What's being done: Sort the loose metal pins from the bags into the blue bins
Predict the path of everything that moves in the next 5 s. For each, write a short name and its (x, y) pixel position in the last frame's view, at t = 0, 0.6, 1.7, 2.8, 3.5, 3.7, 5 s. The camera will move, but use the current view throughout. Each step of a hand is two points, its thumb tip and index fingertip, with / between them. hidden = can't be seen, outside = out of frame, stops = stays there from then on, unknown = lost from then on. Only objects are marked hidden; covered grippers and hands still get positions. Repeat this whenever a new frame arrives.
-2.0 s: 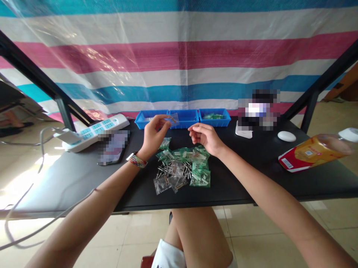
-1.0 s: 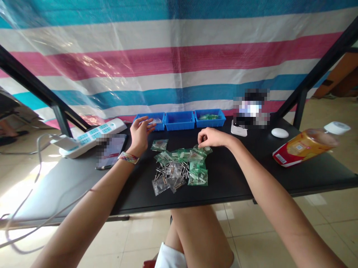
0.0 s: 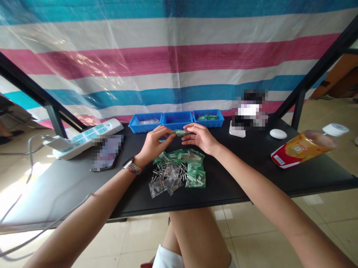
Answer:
green bag of pins: (181, 132) (178, 132) (211, 110) (207, 117) stops
clear bag of pins: (194, 158) (194, 158) (194, 158) (186, 144) (178, 135) (178, 137) (150, 122)
left hand: (175, 136)/(175, 137) (174, 137)/(175, 135) (180, 144)/(182, 146) (181, 149)/(183, 143) (177, 136)/(178, 135) (177, 137)/(177, 127) (145, 121)/(147, 120)
right hand: (186, 129)/(186, 129) (180, 133)/(183, 135) (206, 110)/(208, 116) (189, 145)/(185, 142) (181, 137)/(179, 134) (178, 139)/(181, 139) (189, 156)/(194, 151)

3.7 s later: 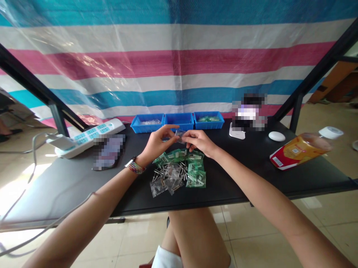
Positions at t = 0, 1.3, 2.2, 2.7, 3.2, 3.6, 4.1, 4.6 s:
clear bag of pins: (180, 137) (153, 122) stops
green bag of pins: (195, 156) (196, 159) (198, 145) (189, 139) (179, 135) (180, 137) (178, 130) (208, 112)
left hand: (179, 137)/(179, 128) (147, 121)/(150, 120) (158, 127)/(162, 127) (170, 134)/(175, 127) (178, 137)/(177, 138) (174, 139)/(180, 127) (178, 135)/(174, 137) (175, 134)/(175, 132)
right hand: (180, 139)/(183, 140) (190, 156)/(195, 152) (203, 150)/(192, 143) (189, 138)/(185, 134) (184, 132)/(182, 130) (182, 135)/(185, 133) (181, 136)/(183, 137) (202, 115)/(206, 118)

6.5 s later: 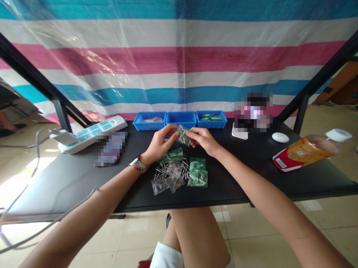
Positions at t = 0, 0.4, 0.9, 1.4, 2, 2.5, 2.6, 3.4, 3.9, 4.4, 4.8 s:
green bag of pins: (183, 136) (181, 135) (185, 126) (213, 117) (210, 118) (210, 118) (210, 118) (210, 118) (210, 118) (210, 118) hidden
green bag of pins: (176, 154) (176, 154) (176, 154) (176, 154) (175, 147) (178, 145) (179, 143) (181, 133) (183, 137) (181, 128) (204, 120)
left hand: (178, 134)/(179, 131) (179, 135)/(181, 133) (181, 135)/(179, 140) (183, 151)/(186, 148) (182, 149)/(184, 143) (175, 140)/(181, 137) (175, 140)/(181, 137) (180, 136)/(178, 138) (177, 136)/(184, 130) (177, 132)/(177, 134) (167, 133)/(170, 132)
right hand: (184, 134)/(188, 139) (187, 130)/(186, 140) (187, 130)/(190, 135) (214, 109)/(214, 119) (192, 131)/(194, 135) (182, 149)/(179, 145) (183, 146)/(180, 144) (186, 130)/(185, 137) (187, 131)/(186, 134) (183, 134)/(188, 137) (197, 120)/(199, 126)

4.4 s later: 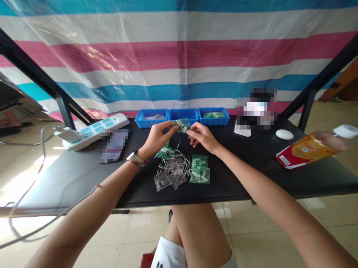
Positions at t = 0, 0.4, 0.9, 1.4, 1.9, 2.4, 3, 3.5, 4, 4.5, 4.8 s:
green bag of pins: (183, 125) (206, 117) (212, 114) stops
clear bag of pins: hidden (164, 141) (164, 140) (176, 136) (181, 133) (181, 133) (178, 125) (148, 114) (146, 109) (148, 114) (150, 114)
loose metal pin: (180, 142) (180, 142) (180, 142) (180, 142) (180, 142) (180, 142) (180, 142) (180, 142) (176, 144) (187, 140) (184, 138)
left hand: (178, 129)/(178, 131) (169, 130)/(172, 130) (165, 142)/(167, 137) (181, 138)/(179, 142) (183, 140)/(185, 136) (180, 128)/(178, 130) (175, 124)/(175, 126) (148, 110)/(147, 114) (145, 107)/(144, 112) (151, 115)/(147, 113) (170, 125)/(168, 122)
right hand: (185, 131)/(190, 134) (199, 117)/(201, 123) (207, 115)/(208, 118) (180, 141)/(178, 135) (181, 134)/(184, 133) (180, 139)/(182, 135) (187, 128)/(185, 130) (187, 146)/(183, 147) (181, 146)/(173, 146) (191, 142)/(185, 142) (186, 134)/(186, 135)

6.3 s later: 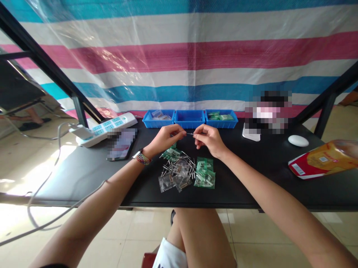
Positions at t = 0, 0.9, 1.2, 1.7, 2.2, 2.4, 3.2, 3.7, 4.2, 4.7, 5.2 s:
loose metal pin: (190, 134) (200, 118) hidden hidden hidden hidden hidden hidden hidden hidden hidden
green bag of pins: (171, 146) (174, 142) (178, 134) (186, 131) (186, 129) (187, 131) (186, 126) (205, 113) (217, 116) (220, 115) (220, 115)
green bag of pins: (171, 153) (171, 153) (171, 153) (171, 153) (171, 153) (171, 153) (171, 153) (171, 153) (171, 153) (169, 155) (176, 148)
left hand: (186, 133)/(183, 137) (178, 137)/(178, 135) (180, 127)/(175, 126) (182, 130)/(184, 125) (184, 131)/(185, 131) (187, 133)/(182, 136) (185, 130)/(182, 134) (183, 126)/(184, 128) (183, 130)/(183, 131) (179, 135)/(181, 136) (181, 136)/(182, 138)
right hand: (192, 134)/(195, 134) (194, 133)/(190, 133) (191, 140)/(182, 130) (188, 134)/(188, 136) (192, 128)/(188, 127) (189, 132)/(189, 132) (191, 129)/(194, 132) (206, 116)/(210, 122) (216, 115)/(218, 119) (177, 159)/(172, 156) (181, 151)/(179, 153)

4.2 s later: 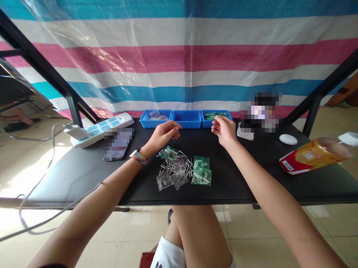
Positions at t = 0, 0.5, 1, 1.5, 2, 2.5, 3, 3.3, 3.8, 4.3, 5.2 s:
green bag of pins: (168, 153) (167, 154) (174, 147) (186, 130) (185, 127) (185, 130) (184, 126) (201, 114) (216, 114) (220, 114) (213, 114)
left hand: (181, 129)/(181, 130) (177, 134)/(179, 136) (178, 135)/(180, 137) (177, 132)/(183, 121) (182, 128)/(176, 135) (178, 129)/(185, 121) (184, 130)/(181, 134) stops
right hand: (213, 115)/(215, 119) (175, 158)/(170, 155) (179, 150)/(177, 151) (189, 127)/(190, 131) (190, 127)/(190, 129) (187, 130)/(189, 133) (188, 131)/(189, 132) (202, 116)/(203, 122) (218, 114)/(219, 121) (226, 112)/(225, 120) (215, 120)/(215, 121)

